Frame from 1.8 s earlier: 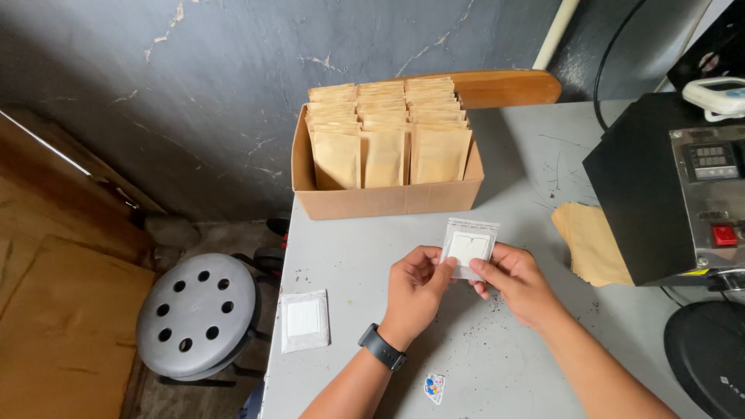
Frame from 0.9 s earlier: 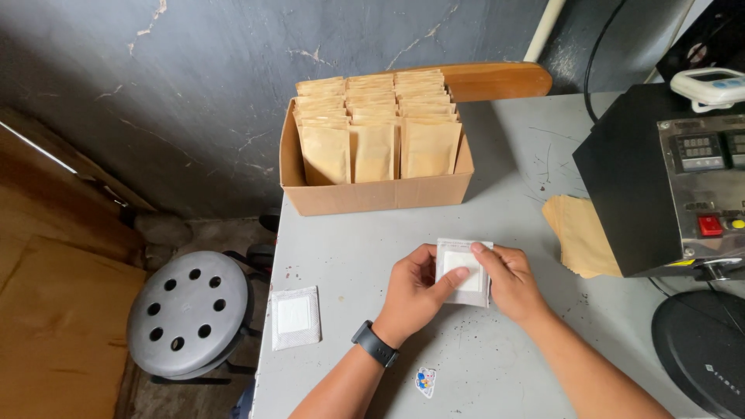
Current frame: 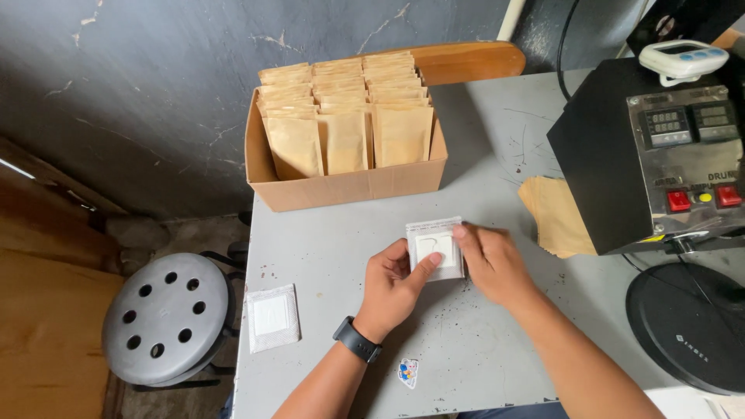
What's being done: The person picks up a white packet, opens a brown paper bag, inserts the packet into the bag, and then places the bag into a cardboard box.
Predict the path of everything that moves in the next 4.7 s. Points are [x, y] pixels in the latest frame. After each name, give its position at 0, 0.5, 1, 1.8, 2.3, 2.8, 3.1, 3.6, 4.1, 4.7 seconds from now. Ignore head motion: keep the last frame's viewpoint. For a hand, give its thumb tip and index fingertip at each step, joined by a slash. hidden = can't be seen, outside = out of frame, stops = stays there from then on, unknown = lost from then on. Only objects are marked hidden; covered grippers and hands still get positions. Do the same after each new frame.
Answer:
white square packet: [435, 249] [416, 245] [424, 244] [426, 245] [427, 249] [430, 249] [433, 247] [499, 203] [466, 248] [464, 252]
brown paper bag: [561, 216] [561, 216] [539, 208] [532, 213] [432, 221] [396, 233] [405, 231] [388, 232] [381, 233] [383, 252]
left hand: [447, 248]/[437, 259] [423, 249]/[415, 255] [425, 250]/[416, 245] [427, 253]/[419, 247] [423, 254]/[424, 250] [433, 252]/[427, 249] [435, 252]/[431, 248] [409, 240]/[402, 230] [416, 246]/[407, 251] [452, 284]/[424, 261]
right hand: [462, 223]/[455, 253] [541, 227]/[555, 199] [553, 226]/[556, 222] [541, 233]/[551, 214] [521, 205]/[519, 193] [451, 250]/[452, 221] [441, 252]/[450, 225] [508, 206]/[503, 193] [472, 233]/[461, 232] [476, 236]/[457, 230]

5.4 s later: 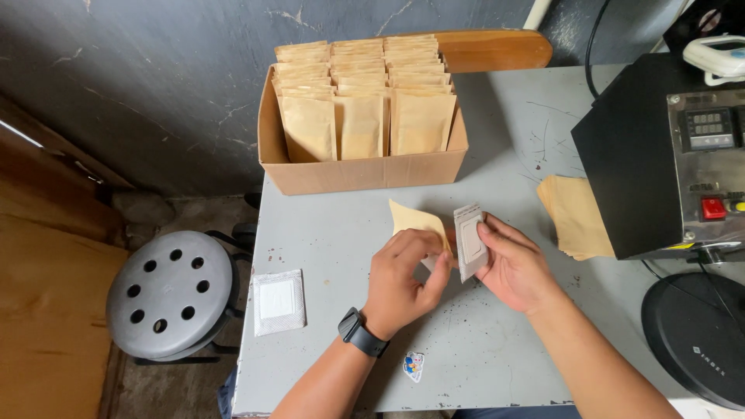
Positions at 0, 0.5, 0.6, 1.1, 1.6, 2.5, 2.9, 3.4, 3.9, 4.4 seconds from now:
white square packet: [470, 242] [463, 239] [460, 241] [461, 274] [470, 279] [470, 263] [466, 271] [480, 284] [481, 279] [478, 277]
brown paper bag: [420, 228] [418, 209] [413, 202] [396, 209] [416, 220] [415, 226] [414, 226] [417, 259] [414, 273] [411, 276]
left hand: [450, 250]/[448, 257] [408, 230]/[417, 228] [404, 232]/[416, 224] [422, 235]/[422, 239] [432, 249]/[433, 251] [432, 250]/[439, 250] [433, 250]/[441, 252] [427, 301]/[461, 232] [430, 309]/[454, 242] [436, 307]/[453, 242]
right hand: [485, 226]/[466, 216] [478, 230]/[469, 227] [476, 232]/[466, 232] [456, 255]/[449, 252] [457, 256]/[457, 251] [463, 243]/[464, 233] [450, 244]/[443, 236] [458, 266]/[462, 271] [460, 265]/[458, 262] [455, 265]/[461, 254]

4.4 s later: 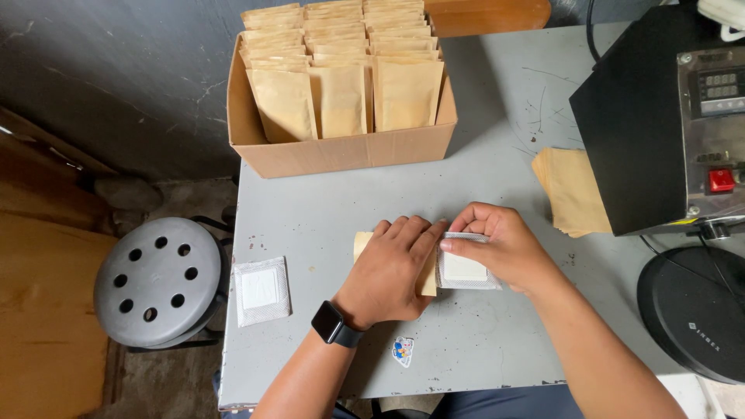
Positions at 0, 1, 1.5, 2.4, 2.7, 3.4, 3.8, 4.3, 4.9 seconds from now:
white square packet: [468, 262] [469, 257] [465, 258] [456, 258] [456, 265] [454, 272] [453, 268] [454, 274] [451, 276]
left hand: [425, 293]/[442, 226] [428, 294]/[438, 223] [427, 291]/[434, 221] [422, 284]/[429, 219] [428, 289]/[435, 221] [429, 258]/[434, 221] [415, 236]/[425, 222] [420, 237]/[427, 230] [417, 236]/[424, 229]
right hand: [444, 250]/[450, 237] [454, 245]/[455, 230] [450, 245]/[453, 232] [450, 245]/[451, 232] [443, 252]/[444, 236] [440, 263]/[437, 249] stops

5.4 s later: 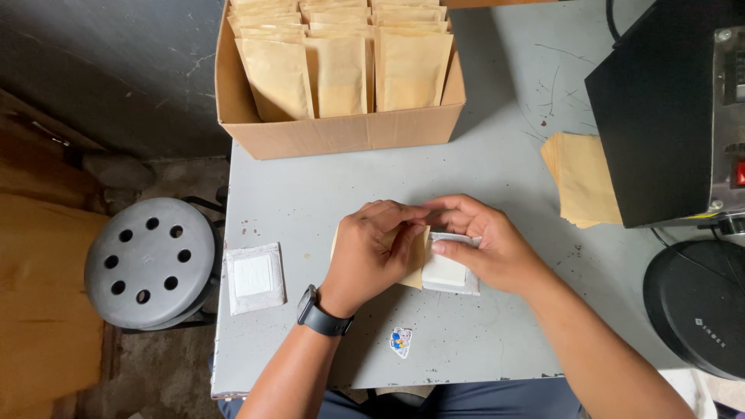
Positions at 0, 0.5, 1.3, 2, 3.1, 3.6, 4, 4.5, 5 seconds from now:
white square packet: [449, 264] [464, 248] [460, 235] [468, 240] [439, 253] [442, 257] [441, 245] [436, 254] [440, 272]
brown paper bag: [382, 253] [397, 211] [401, 179] [410, 186] [363, 216] [370, 220] [374, 224] [375, 214] [380, 222]
left hand: [418, 225]/[427, 219] [382, 191]/[348, 160] [438, 225]/[428, 225] [440, 243]/[440, 232] [402, 221]/[383, 174] [409, 225]/[391, 180] [416, 226]/[392, 181] [427, 223]/[423, 193] [400, 222]/[419, 184]
right hand: [433, 247]/[423, 206] [452, 220]/[451, 191] [462, 205]/[477, 179] [458, 209]/[472, 180] [431, 241]/[429, 198] [428, 244]/[429, 205] [434, 230]/[447, 198] [426, 237]/[436, 200] [430, 240]/[432, 212]

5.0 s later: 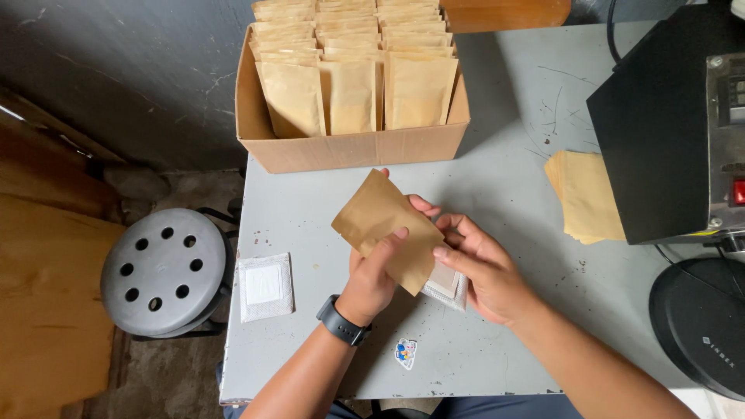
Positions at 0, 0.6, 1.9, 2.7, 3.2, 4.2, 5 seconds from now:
white square packet: [446, 282] [439, 264] [420, 278] [428, 266] [467, 227] [461, 237] [453, 239]
brown paper bag: [389, 232] [382, 228] [380, 224] [386, 214] [419, 186] [419, 195] [429, 206]
left hand: [408, 231]/[427, 196] [406, 241]/[386, 174] [396, 233]/[403, 200] [417, 239]/[429, 207] [452, 241]/[425, 233] [443, 245]/[425, 238] [433, 248]/[425, 254]
right hand: [437, 251]/[439, 223] [438, 256]/[435, 219] [439, 274]/[426, 267] [443, 250]/[430, 253] [466, 235]/[460, 237] [459, 241]/[453, 249] [449, 245]/[452, 245]

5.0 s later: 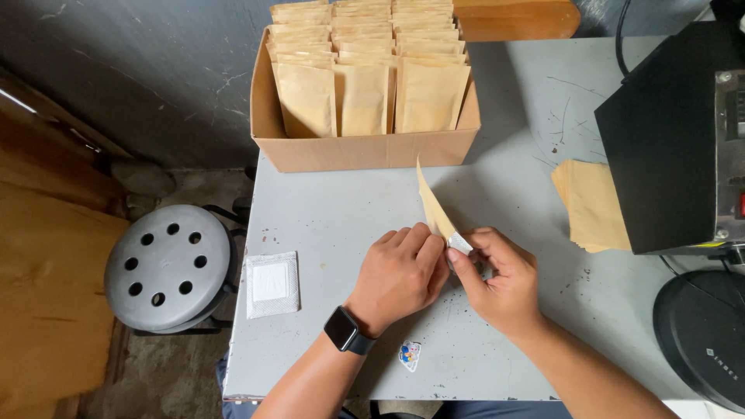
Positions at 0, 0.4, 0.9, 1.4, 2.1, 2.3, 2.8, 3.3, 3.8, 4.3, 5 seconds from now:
white square packet: [459, 243] [460, 246] [454, 243] [441, 238] [454, 245] [456, 245] [447, 238] hidden hidden hidden hidden
brown paper bag: [435, 209] [440, 211] [451, 212] [439, 210] [436, 212] [439, 213] [438, 211] [446, 217] [431, 218] [448, 225] [447, 240]
left hand: [438, 251]/[430, 257] [443, 251]/[437, 262] [440, 245]/[437, 257] [428, 237]/[428, 254] [446, 245]/[442, 259] [448, 248]/[443, 262] [437, 241]/[435, 256] [449, 252]/[443, 263] [453, 256]/[447, 264] [475, 275]/[461, 281] [475, 283]/[456, 289]
right hand: [454, 248]/[457, 249] [456, 251]/[465, 247] [455, 251]/[458, 247] [453, 247]/[452, 242] [471, 238]/[468, 225] [476, 239]/[473, 224] [454, 243]/[454, 232] [454, 240]/[455, 233] [464, 245]/[452, 242] [479, 256]/[492, 265] [477, 246]/[459, 241]

